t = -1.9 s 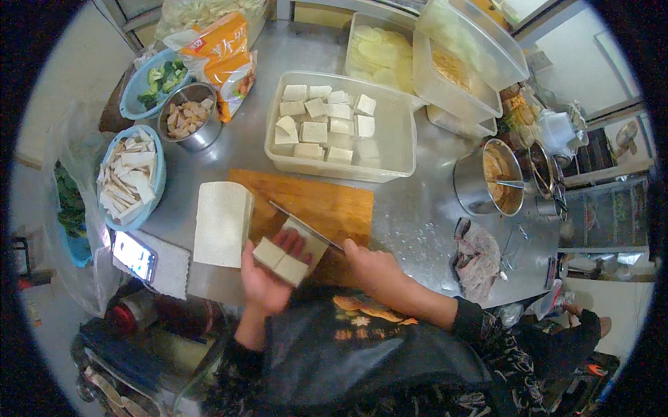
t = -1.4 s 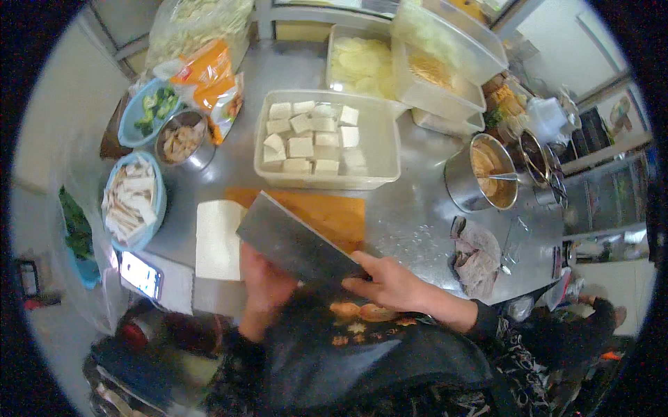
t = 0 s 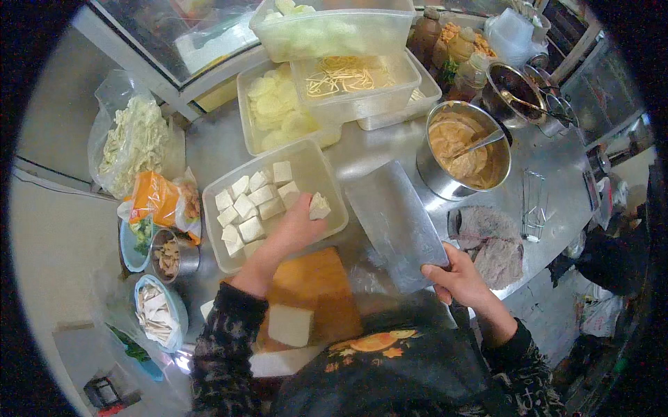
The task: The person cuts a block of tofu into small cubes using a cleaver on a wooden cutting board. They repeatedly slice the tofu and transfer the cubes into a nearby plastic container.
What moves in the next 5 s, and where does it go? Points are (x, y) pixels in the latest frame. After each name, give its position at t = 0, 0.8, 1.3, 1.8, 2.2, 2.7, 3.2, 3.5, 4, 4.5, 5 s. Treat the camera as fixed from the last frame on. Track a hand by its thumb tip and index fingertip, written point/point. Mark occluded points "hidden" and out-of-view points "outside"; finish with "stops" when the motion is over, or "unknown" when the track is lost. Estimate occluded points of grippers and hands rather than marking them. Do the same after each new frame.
steel cleaver with black handle: (399, 229) (391, 229) (366, 249) (298, 303) (292, 307) (299, 297) (287, 320) (288, 318) (298, 304) (302, 313) (308, 307)
stack of square tofu slices: (316, 207) (301, 209) stops
left hand: (322, 219)/(313, 194) (301, 221)/(296, 200) (264, 287)/(259, 277) (285, 322)/(280, 312) (286, 318)/(283, 307) (282, 317)/(280, 310) (253, 320)/(265, 305) (258, 320)/(273, 305) (264, 330)/(277, 316) (297, 343)/(301, 329) (285, 330)/(289, 316)
right hand: (425, 270)/(422, 256) (417, 270)/(414, 254) (403, 291)/(401, 275) (349, 324)/(345, 312) (351, 327)/(340, 315) (344, 317)/(340, 307) (328, 343)/(324, 329) (328, 344)/(324, 331) (339, 331)/(338, 315) (346, 336)/(344, 324) (349, 329)/(349, 317)

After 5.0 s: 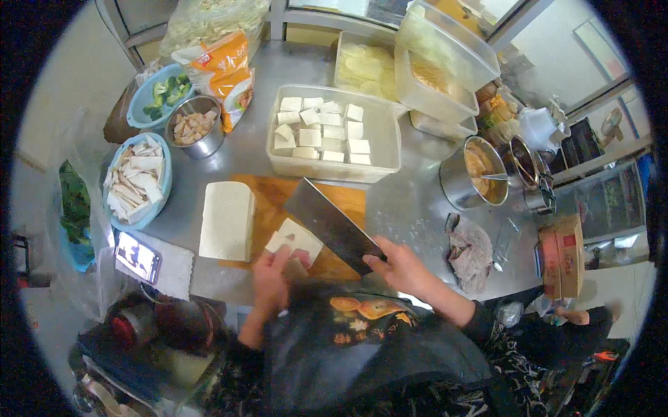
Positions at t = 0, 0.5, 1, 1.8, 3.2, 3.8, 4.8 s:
steel cleaver with black handle: (333, 227) (324, 225) (313, 228) (312, 228) (317, 227) (325, 217) (316, 227)
stack of square tofu slices: (287, 263) (280, 259) (282, 252) hidden (288, 253) (276, 254) (277, 259)
left hand: (288, 248)/(292, 239) (261, 243)/(280, 238) (266, 240)/(284, 234) (267, 222)/(291, 211) (266, 225)/(289, 214) (262, 243)/(272, 233) (261, 247)/(276, 237)
right hand: (367, 260)/(368, 250) (361, 256)/(365, 248) (360, 262)/(359, 251) (351, 265)/(348, 254) (354, 263)/(348, 253) (362, 252)/(364, 241) (349, 257)/(353, 249)

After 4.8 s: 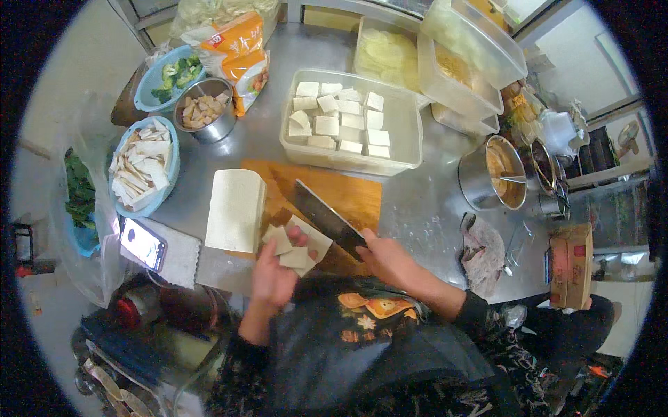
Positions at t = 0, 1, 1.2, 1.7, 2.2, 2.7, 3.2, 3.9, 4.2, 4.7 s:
steel cleaver with black handle: (329, 219) (339, 209) (340, 214) (323, 226) (326, 221) (323, 224) (329, 219) (367, 219) (356, 221) (369, 214)
stack of square tofu slices: (287, 250) (293, 245) (287, 246) (290, 251) (290, 250) (291, 247) (293, 243) (296, 247) (309, 234) (337, 235)
left hand: (271, 237)/(286, 227) (269, 226)/(291, 216) (263, 231)/(282, 221) (264, 236)/(286, 226) (265, 235)/(285, 224) (274, 210)/(303, 196) (268, 222)/(289, 211) (272, 227)/(288, 216) (285, 216)/(304, 205) (325, 228)/(342, 219)
right hand: (361, 252)/(366, 244) (373, 253)/(370, 241) (377, 252)/(381, 240) (366, 262)/(369, 251) (360, 254)/(365, 245) (364, 269)/(360, 257) (369, 263)/(364, 251) (390, 246)/(389, 241) (387, 246)/(392, 227) (348, 268)/(353, 237)

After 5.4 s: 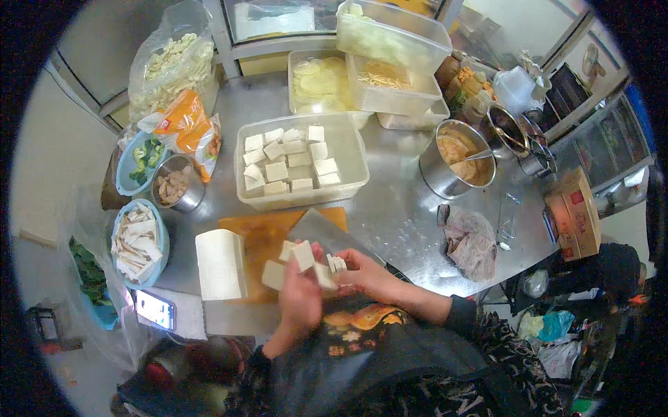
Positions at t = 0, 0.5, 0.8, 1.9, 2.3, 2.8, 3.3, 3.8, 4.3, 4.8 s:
stack of square tofu slices: (313, 264) (324, 263) (327, 261) (334, 255) (365, 242) (365, 254) (353, 260) (348, 268) (334, 276) (331, 276)
left hand: (292, 259)/(305, 244) (300, 264)/(313, 251) (309, 267)/(322, 255) (322, 270)/(318, 247) (296, 271)/(294, 261) (311, 270)/(315, 262) (328, 271)/(328, 262) (332, 271)/(329, 250) (341, 288)/(338, 263) (332, 283)/(340, 263)
right hand: (333, 278)/(332, 261) (324, 276)/(327, 253) (327, 268)/(333, 245) (334, 253)/(326, 237) (369, 235)/(360, 226) (371, 247)/(359, 238) (357, 258)/(340, 244) (352, 261)/(335, 252) (336, 283)/(326, 262) (345, 301)/(332, 254)

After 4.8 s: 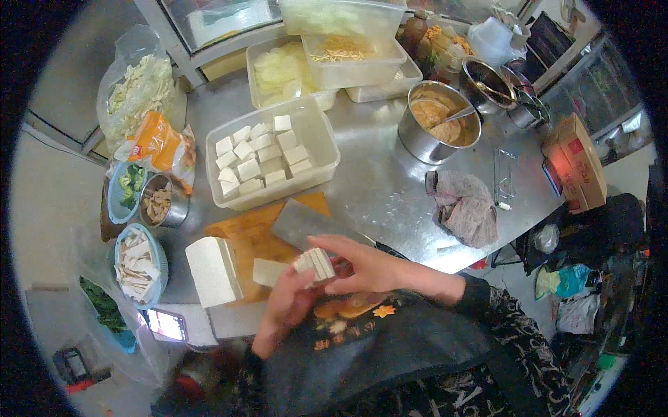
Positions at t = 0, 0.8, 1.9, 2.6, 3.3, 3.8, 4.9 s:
steel cleaver with black handle: (315, 229) (315, 229) (315, 229) (315, 229) (321, 239) (311, 238) (273, 253)
small tofu block: (270, 273) (270, 273) (270, 273) (270, 273) (280, 273) (300, 259) (290, 249)
stack of square tofu slices: (314, 267) (314, 264) hidden (303, 122) stops
left hand: (315, 274)/(324, 252) (330, 271)/(320, 235) (299, 134)/(304, 120) (283, 218)/(272, 193) (301, 277)/(262, 249) (309, 255)/(278, 232) (256, 256)/(260, 240)
right hand: (330, 291)/(312, 244) (322, 283)/(305, 250) (358, 255)/(349, 237) (377, 255)/(368, 235) (368, 253)/(363, 238) (365, 254)/(361, 238) (360, 276)/(336, 256)

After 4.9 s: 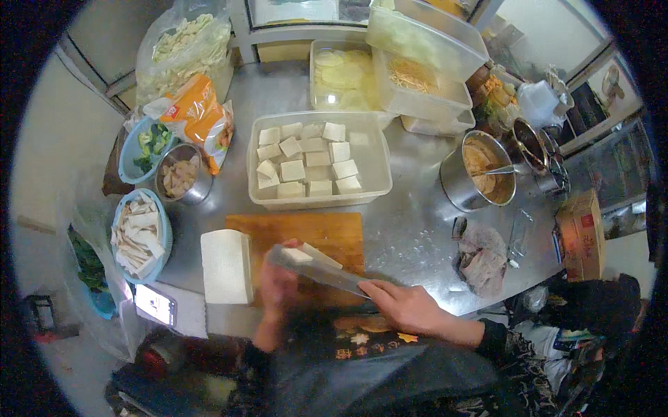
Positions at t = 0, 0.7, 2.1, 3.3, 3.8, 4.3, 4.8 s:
steel cleaver with black handle: (318, 271) (362, 256) (391, 233) (320, 254) (325, 258) (337, 241) (315, 253)
left hand: (281, 262)/(286, 246) (275, 241)/(284, 232) (296, 228)/(293, 219) (310, 269)/(306, 254) (278, 253)/(303, 239) (268, 268)/(297, 259) (273, 269)/(300, 261)
right hand: (384, 306)/(367, 282) (399, 295)/(388, 282) (418, 279)/(409, 268) (369, 286)/(357, 269) (366, 295)/(358, 285) (381, 282)/(377, 266) (370, 287)/(364, 273)

